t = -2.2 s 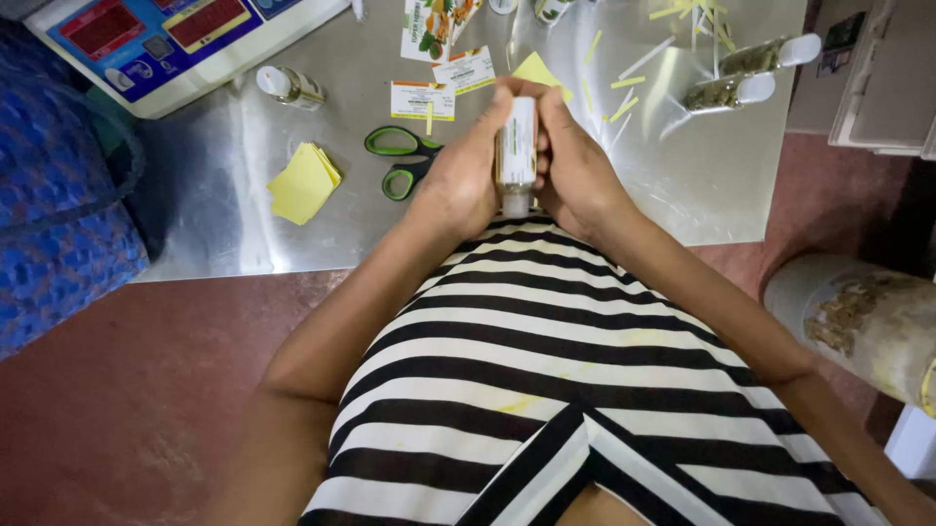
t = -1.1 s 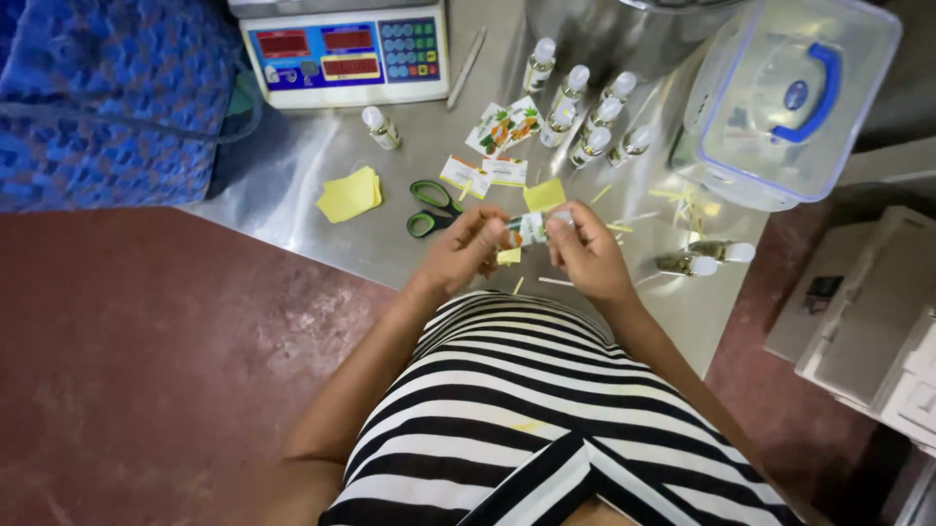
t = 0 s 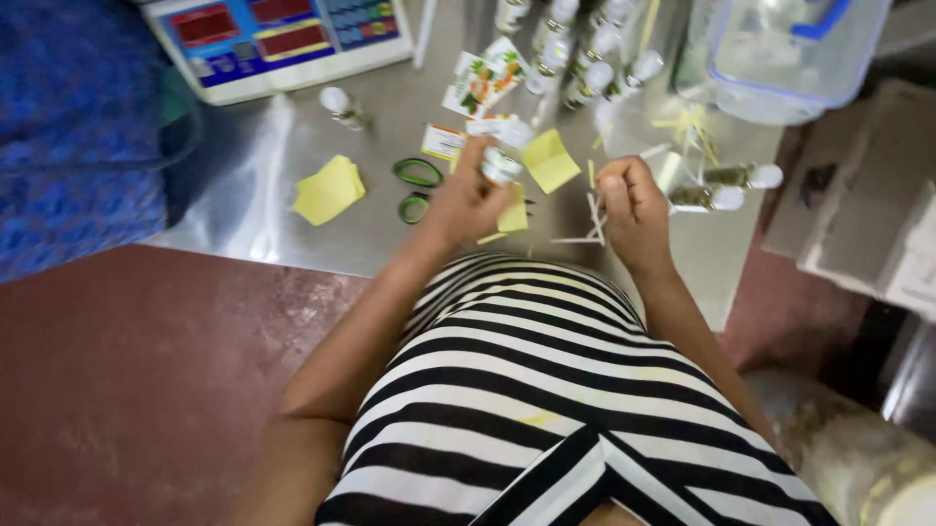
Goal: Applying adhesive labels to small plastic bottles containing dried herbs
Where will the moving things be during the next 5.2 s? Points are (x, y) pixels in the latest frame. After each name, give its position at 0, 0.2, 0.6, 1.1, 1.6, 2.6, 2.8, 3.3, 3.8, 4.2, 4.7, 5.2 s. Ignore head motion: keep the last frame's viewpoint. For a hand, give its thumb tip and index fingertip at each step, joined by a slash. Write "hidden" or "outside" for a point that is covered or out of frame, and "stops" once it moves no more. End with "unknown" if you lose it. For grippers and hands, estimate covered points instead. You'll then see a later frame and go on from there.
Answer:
thin white adhesive strip: hidden hidden hidden hidden hidden hidden hidden hidden hidden (595, 214) (595, 214) (597, 188)
left hand: (508, 190)/(501, 145) (501, 187)/(495, 142) (511, 169)/(516, 137) (458, 194)/(459, 173) (453, 198)/(458, 181) (446, 204)/(456, 186) (444, 207)/(456, 187) (445, 208)/(444, 198) (474, 222)/(472, 218) (481, 227)/(474, 225) (479, 223)/(471, 226) (481, 218)/(468, 226)
right hand: (608, 173)/(598, 186) (609, 220)/(615, 223) (621, 239)/(617, 229) (609, 208)/(611, 183) (587, 144)/(597, 132) (597, 149)/(597, 146) (606, 180)/(601, 182) (599, 240)/(601, 238) (592, 241)/(602, 238) (588, 212)/(603, 190) (625, 185)/(618, 181) (594, 197)/(603, 194)

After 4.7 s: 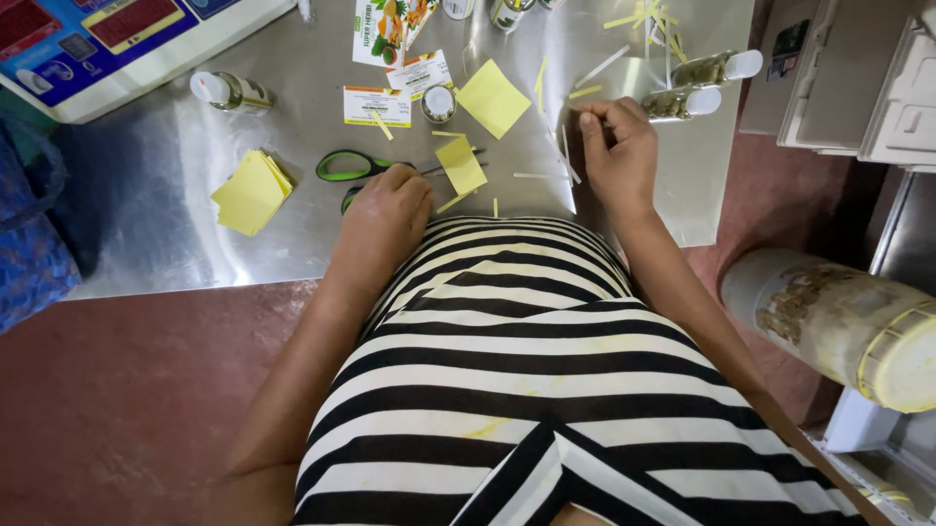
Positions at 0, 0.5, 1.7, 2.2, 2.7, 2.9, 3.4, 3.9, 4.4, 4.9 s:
thin white adhesive strip: (563, 155) (554, 127) (553, 127) (545, 132) (544, 135) (543, 142) (515, 185) (492, 188) (475, 184) (469, 176)
left hand: (432, 195)/(424, 199) (432, 189)/(420, 201) (444, 187)/(437, 190) (575, 370)/(605, 335) (544, 300)/(565, 248) (492, 193)/(503, 178) (514, 180)/(510, 173) (486, 179)/(490, 180) (469, 173)/(473, 180) (468, 174)/(470, 172)
right hand: (586, 113)/(577, 109) (554, 133)/(563, 128) (549, 141)/(560, 129) (552, 140)/(564, 138) (549, 147)/(560, 143) (546, 146)/(560, 143) (518, 192)/(521, 189) (495, 188)/(493, 173) (483, 183)/(486, 173) (476, 180)/(478, 173)

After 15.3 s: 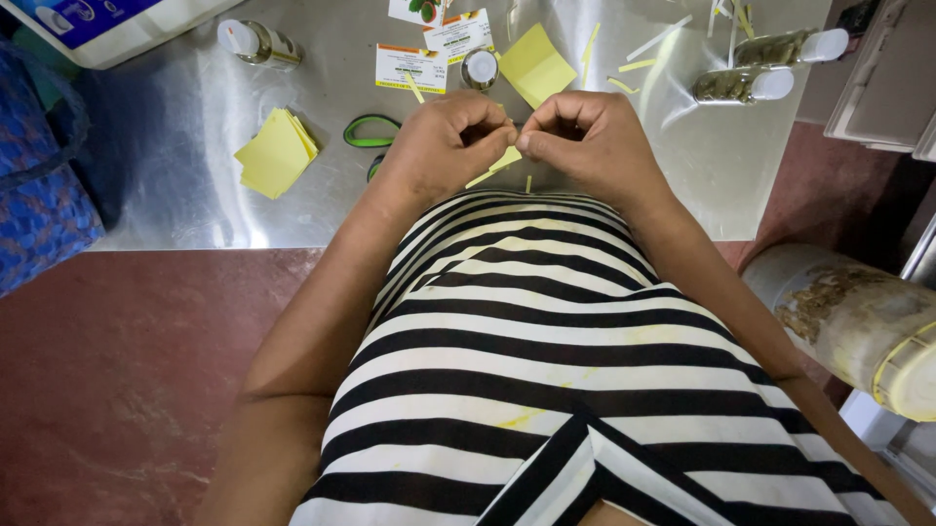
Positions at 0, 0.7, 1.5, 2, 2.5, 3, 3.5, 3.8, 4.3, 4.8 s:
thin white adhesive strip: (518, 136) (515, 138) (519, 135) (517, 133) (520, 131) (519, 130) (525, 114) (522, 115) (521, 119) (523, 125)
left hand: (508, 135)/(499, 147) (508, 134)/(493, 146) (511, 132)/(508, 141) (510, 128)/(502, 139) (511, 128)/(508, 137) (510, 124)/(508, 136) (514, 116)/(518, 122) (517, 116)/(516, 119) (507, 122)/(508, 123) (511, 128)/(512, 131)
right hand: (522, 140)/(525, 146) (517, 144)/(522, 147) (520, 138)/(525, 141) (516, 137)/(525, 140) (519, 134)/(526, 137) (520, 133)/(525, 136) (528, 113)/(537, 121) (528, 112)/(536, 124) (523, 112)/(533, 126) (525, 119)/(535, 130)

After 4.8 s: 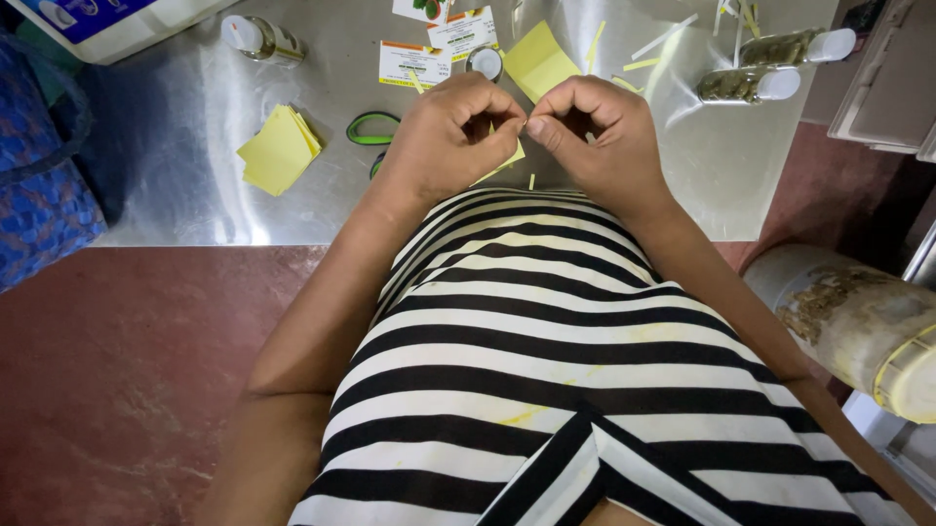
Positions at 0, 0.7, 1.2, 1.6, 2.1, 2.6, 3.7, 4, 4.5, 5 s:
thin white adhesive strip: (526, 124) (526, 131) (520, 139) (522, 135) (522, 142) (526, 159) (544, 170) (542, 164) (545, 166) (544, 146)
left hand: (515, 127)/(515, 130) (514, 128)/(507, 136) (509, 131)/(504, 143) (520, 130)/(507, 139) (524, 137)/(505, 151) (525, 151)/(512, 160) (535, 157)/(532, 159) (533, 155)/(532, 157) (541, 149)/(533, 160) (485, 164)/(488, 150)
right hand: (529, 119)/(539, 129) (529, 128)/(540, 137) (519, 137)/(529, 143) (523, 131)/(532, 136) (521, 140)/(520, 129) (523, 157)/(521, 147) (536, 170)/(542, 161) (535, 164)/(547, 150) (540, 159)/(549, 155) (579, 124)/(563, 131)

